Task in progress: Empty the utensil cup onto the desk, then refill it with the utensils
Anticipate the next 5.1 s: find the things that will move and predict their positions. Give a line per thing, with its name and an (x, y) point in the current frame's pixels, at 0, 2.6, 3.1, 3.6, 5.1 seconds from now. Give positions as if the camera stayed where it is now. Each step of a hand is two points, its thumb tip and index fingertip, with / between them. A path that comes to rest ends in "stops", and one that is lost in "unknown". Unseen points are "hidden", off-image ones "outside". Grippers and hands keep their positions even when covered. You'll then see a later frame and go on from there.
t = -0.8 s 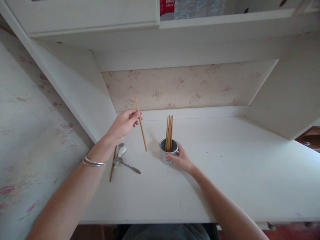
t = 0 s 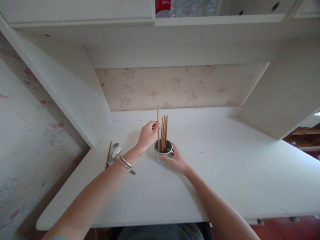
dark wooden chopstick: (109, 155) (105, 125) (174, 127) (168, 133) hidden
right hand: (161, 157)/(164, 142) (112, 128)/(111, 129) (175, 130)/(173, 132) (170, 140)/(167, 141) (161, 156)/(165, 139)

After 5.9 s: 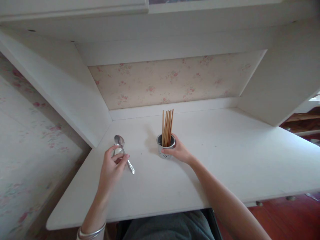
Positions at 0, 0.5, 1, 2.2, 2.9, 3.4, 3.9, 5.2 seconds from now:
large metal spoon: (125, 154) (154, 127) (160, 136) stops
small round metal spoon: (111, 154) (111, 154) (111, 154) (111, 154) (112, 156) (108, 148) (155, 120) (175, 131)
left hand: (128, 154)/(119, 146) (159, 128)/(155, 122) (162, 137)/(163, 134) (174, 151)/(166, 138) stops
right hand: (163, 151)/(166, 134) (163, 152)/(166, 133) (162, 152)/(166, 133) (125, 160)/(124, 160) (109, 159)/(110, 158) (105, 157)/(105, 151) (157, 123)/(161, 118) (171, 136)/(171, 132)

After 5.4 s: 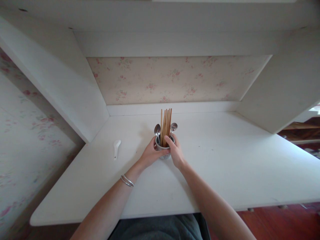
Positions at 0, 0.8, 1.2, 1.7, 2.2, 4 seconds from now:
white ceramic soup spoon: (117, 147) (117, 145) (121, 138) (164, 123) (170, 138) hidden
left hand: (170, 151)/(164, 136) (122, 145)/(116, 147) (121, 142)/(120, 147) (164, 126)/(162, 126) (166, 139)/(164, 137) (160, 152)/(162, 152)

